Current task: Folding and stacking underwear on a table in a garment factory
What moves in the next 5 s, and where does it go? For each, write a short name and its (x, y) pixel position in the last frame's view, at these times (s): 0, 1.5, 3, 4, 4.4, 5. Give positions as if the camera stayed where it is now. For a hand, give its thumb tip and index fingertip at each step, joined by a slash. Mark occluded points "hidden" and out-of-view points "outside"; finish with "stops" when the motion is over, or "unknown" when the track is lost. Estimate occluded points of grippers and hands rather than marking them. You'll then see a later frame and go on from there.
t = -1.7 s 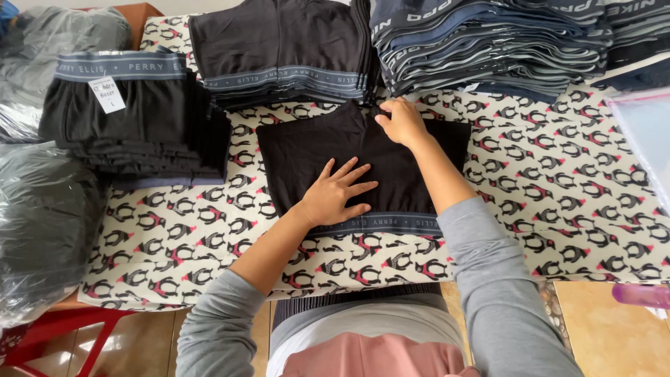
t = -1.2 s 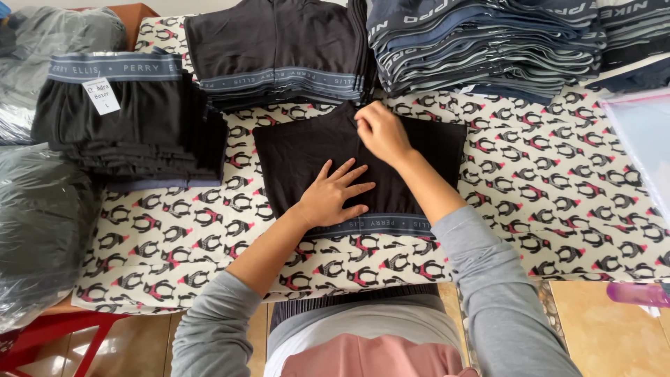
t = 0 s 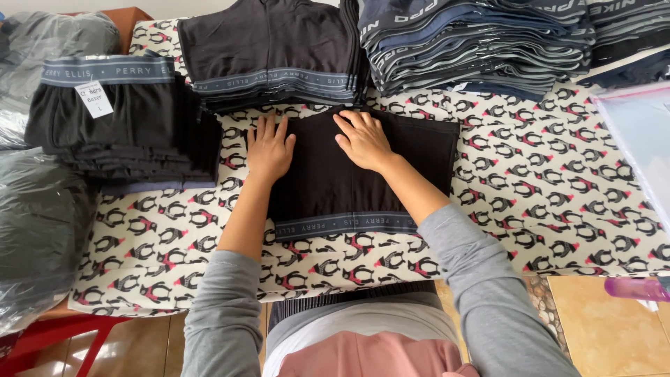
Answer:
black Perry Ellis boxer briefs: (351, 173) (355, 173) (335, 172) stops
left hand: (294, 134)/(285, 117) (372, 226)/(391, 212) (384, 218)/(395, 208) (383, 227)/(390, 219) (384, 228)/(392, 219) (385, 233)/(397, 225)
right hand: (339, 137)/(334, 118) (417, 165)/(414, 143) (373, 129)/(380, 116) (372, 119)/(374, 111) (371, 124)/(374, 107) (399, 118)/(405, 108)

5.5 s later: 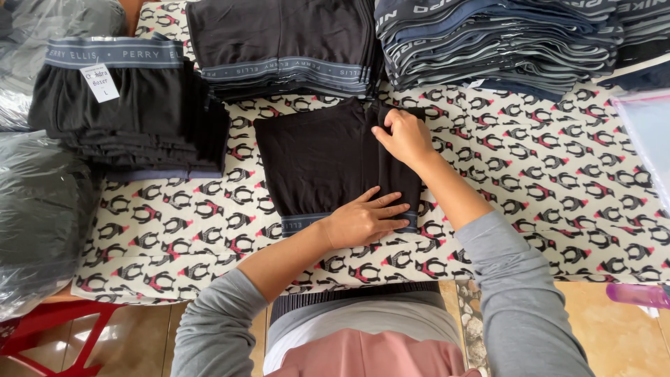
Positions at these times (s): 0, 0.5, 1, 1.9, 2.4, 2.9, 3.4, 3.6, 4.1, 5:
black Perry Ellis boxer briefs: (343, 167) (342, 167) (343, 167) (345, 165) (346, 168) (365, 167) stops
left hand: (392, 231)/(404, 223) (393, 231)/(406, 223) (394, 230)/(403, 217) (295, 155)/(295, 146) (280, 143)/(285, 137) (345, 131)/(347, 123) (355, 134)/(356, 127) (363, 137)/(364, 130) (365, 143)/(366, 128) (369, 197)/(366, 164)
right hand: (376, 129)/(387, 126) (382, 124)/(378, 121) (374, 144)/(378, 122) (348, 193)/(348, 165) (348, 194)/(345, 167) (353, 194)/(352, 172) (349, 205)/(340, 202) (353, 212)/(353, 212) (355, 219)/(356, 217) (385, 199)/(378, 198)

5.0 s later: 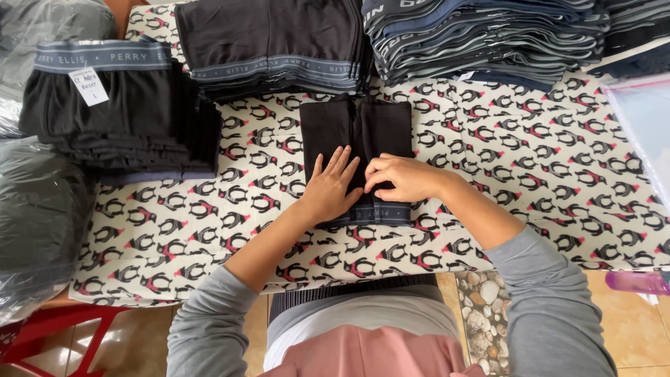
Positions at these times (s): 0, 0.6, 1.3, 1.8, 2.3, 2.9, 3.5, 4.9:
left hand: (361, 192)/(357, 159) (376, 209)/(361, 159) (375, 211)/(368, 162) (375, 211)/(367, 166) (375, 212)/(366, 169) (377, 211)/(368, 169) (349, 229)/(353, 209) (345, 235)/(349, 213)
right hand: (376, 192)/(370, 192) (375, 175)/(376, 166) (375, 124)/(383, 97) (338, 135)/(329, 116) (308, 139)/(300, 118) (374, 204)/(363, 172) (378, 221)/(374, 212) (386, 228)/(380, 212)

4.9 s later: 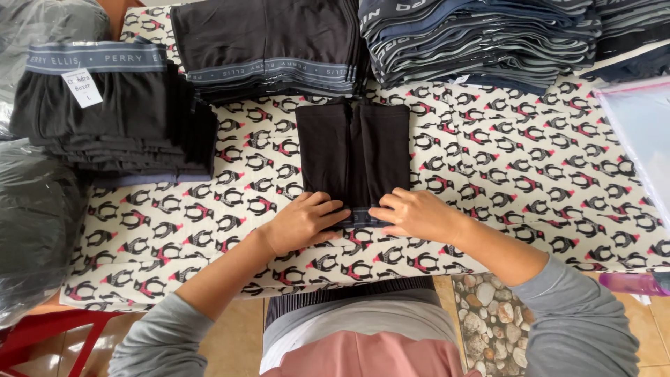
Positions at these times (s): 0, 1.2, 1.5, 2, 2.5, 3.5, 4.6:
black Perry Ellis boxer briefs: (354, 162) (355, 178) (355, 172) (355, 162) stops
left hand: (342, 236)/(347, 214) (325, 157)/(326, 159) (325, 164)/(324, 138) (317, 148)/(311, 131) (309, 145)/(304, 129) (305, 141)/(300, 145) (347, 201)/(336, 156)
right hand: (384, 229)/(377, 214) (387, 156)/(371, 151) (382, 158)/(380, 135) (383, 143)/(390, 120) (389, 140)/(394, 123) (395, 134)/(400, 123) (372, 168)/(378, 135)

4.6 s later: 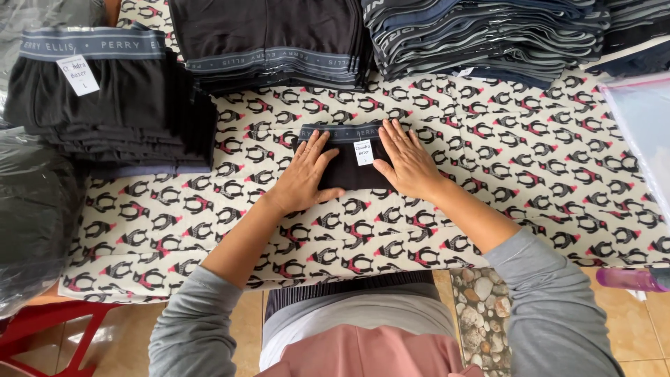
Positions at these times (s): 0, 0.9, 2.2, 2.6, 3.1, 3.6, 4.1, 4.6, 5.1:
left hand: (347, 197)/(337, 151) (333, 189)/(320, 186) (306, 137)/(299, 138) (339, 157)/(340, 148) (351, 168)/(353, 155) (352, 171)/(352, 151) (313, 147)/(312, 133) (315, 150)/(308, 137) (307, 152)/(305, 141)
right hand: (374, 163)/(380, 130) (384, 190)/(386, 182) (400, 135)/(405, 122) (368, 166)/(364, 156) (357, 172)/(361, 169) (371, 158)/(372, 129) (390, 144)/(391, 129) (400, 143)/(395, 132) (400, 147)/(417, 139)

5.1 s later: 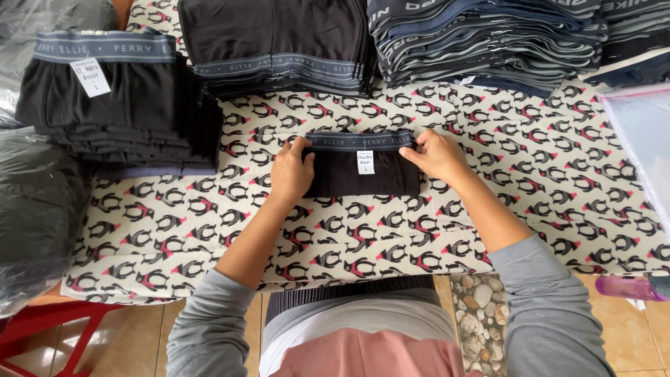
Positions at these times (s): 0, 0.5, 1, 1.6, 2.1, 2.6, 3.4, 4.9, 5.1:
black Perry Ellis boxer briefs: (361, 164) (361, 163) (296, 124) (75, 54) (96, 83) (114, 93) (79, 87) stops
black Perry Ellis boxer briefs: (272, 27) (272, 27) (272, 27) (272, 27) (272, 27) (272, 27) (272, 27) (313, 88) (314, 112)
left hand: (311, 157)/(309, 146) (303, 159)/(305, 141) (223, 118)/(238, 117) outside (12, 62)/(24, 70) (80, 54)/(69, 60) (206, 28)/(202, 7) (280, 129)/(287, 127) (291, 166)/(295, 161)
right hand: (403, 152)/(419, 145) (410, 154)/(421, 144) (362, 129)/(358, 107) (152, 65)/(146, 13) (159, 97)/(121, 50) (133, 108)/(129, 64) (293, 79)/(292, 64) (423, 113)/(419, 114) (427, 146)/(421, 146)

